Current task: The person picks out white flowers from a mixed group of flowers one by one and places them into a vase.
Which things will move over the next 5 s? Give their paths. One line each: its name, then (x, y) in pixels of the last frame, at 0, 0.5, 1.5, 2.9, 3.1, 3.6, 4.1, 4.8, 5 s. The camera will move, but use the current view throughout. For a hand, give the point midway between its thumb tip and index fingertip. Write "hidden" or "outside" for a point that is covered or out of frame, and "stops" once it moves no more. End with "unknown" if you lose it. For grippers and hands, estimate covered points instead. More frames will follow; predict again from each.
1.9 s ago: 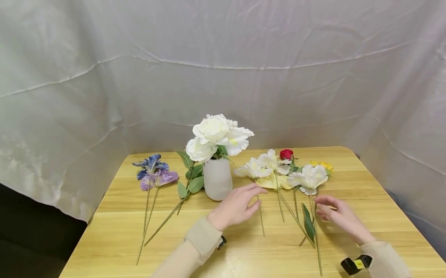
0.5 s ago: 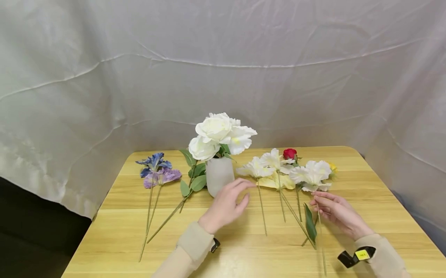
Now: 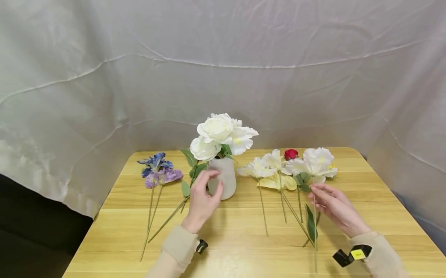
white iris flower: (314, 166) (314, 148) (327, 125) (342, 119) (329, 119) (301, 122) (272, 128) (260, 127) (256, 131)
left hand: (223, 178) (212, 165) (221, 168) (223, 144) (229, 142) (219, 137) stops
right hand: (313, 190) (304, 175) (297, 148) (297, 133) (288, 135) (268, 140) (250, 147) (240, 149) (237, 151)

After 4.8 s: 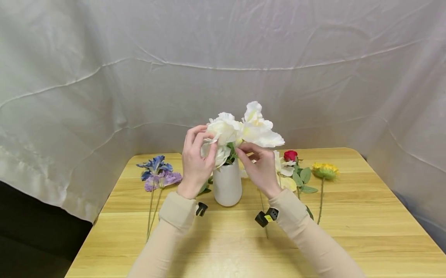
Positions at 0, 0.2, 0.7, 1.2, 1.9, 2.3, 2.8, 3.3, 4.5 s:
white iris flower: (258, 129) (254, 133) (249, 141) (250, 140) (247, 141) (244, 138) stops
left hand: (216, 140) (216, 140) (215, 141) (215, 141) (213, 142) (194, 149) (211, 170) (221, 173) (226, 172)
right hand: (238, 151) (236, 153) (235, 156) (238, 150) (237, 159) (246, 166) (267, 174) (280, 183) (272, 193)

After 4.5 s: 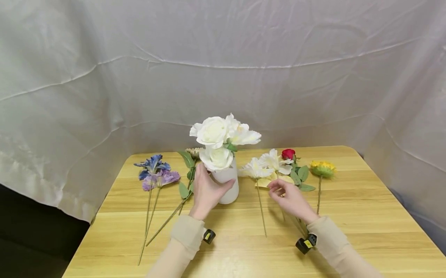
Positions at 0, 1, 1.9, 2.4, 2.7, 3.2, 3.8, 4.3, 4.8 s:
white iris flower: (255, 169) (255, 169) (251, 172) (253, 171) (263, 164) (276, 140) (308, 113) (309, 110) (282, 118)
left hand: (224, 170) (209, 167) (201, 163) (226, 166) (232, 165) (226, 161) (222, 157) stops
right hand: (270, 191) (260, 193) (253, 190) (252, 191) (255, 185) (265, 160) (278, 130) (276, 126) (258, 134)

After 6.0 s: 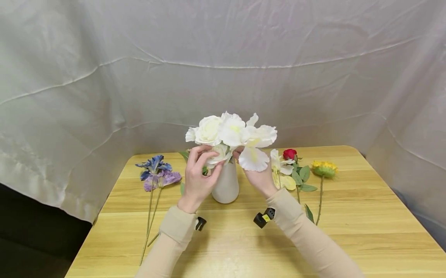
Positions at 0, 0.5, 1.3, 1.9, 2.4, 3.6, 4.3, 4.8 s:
white iris flower: (250, 140) (245, 143) (239, 144) (237, 148) (221, 157) stops
left hand: (222, 158) (222, 158) (222, 159) (221, 159) (207, 164) (223, 172) (221, 171) (221, 167)
right hand: (236, 153) (239, 160) (236, 155) (236, 157) (244, 166) (273, 160) (273, 164) (274, 167)

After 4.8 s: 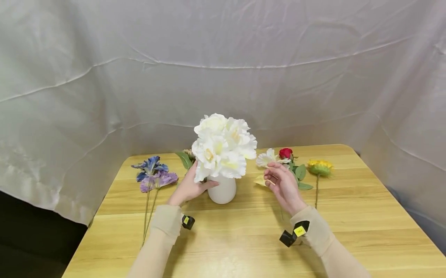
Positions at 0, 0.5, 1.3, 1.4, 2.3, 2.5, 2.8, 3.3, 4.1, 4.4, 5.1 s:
white iris flower: (269, 159) (269, 159) (269, 159) (269, 159) (271, 162) (268, 163) (269, 164) (266, 164) (270, 160) (277, 151) (291, 122)
left hand: (217, 167) (213, 172) (248, 204) (251, 205) (262, 208) (264, 208) (263, 208) (263, 207) (257, 195) (256, 192) (227, 163)
right hand: (270, 166) (277, 165) (281, 178) (280, 178) (273, 178) (272, 179) (271, 180) (273, 177) (269, 179) (272, 172) (271, 149)

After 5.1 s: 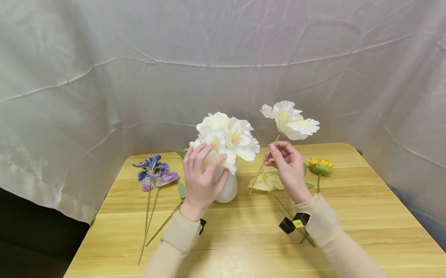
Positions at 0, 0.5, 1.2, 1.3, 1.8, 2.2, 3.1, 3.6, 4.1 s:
white iris flower: (290, 121) (313, 123) (300, 131) (293, 132) (269, 136) (264, 138) (234, 143) (229, 150) (225, 153)
left hand: (227, 162) (216, 156) (215, 153) (215, 153) (216, 151) (215, 151) (212, 153) (214, 155) (213, 157)
right hand: (272, 148) (275, 141) (258, 143) (254, 144) (240, 148) (238, 146) (232, 156) stops

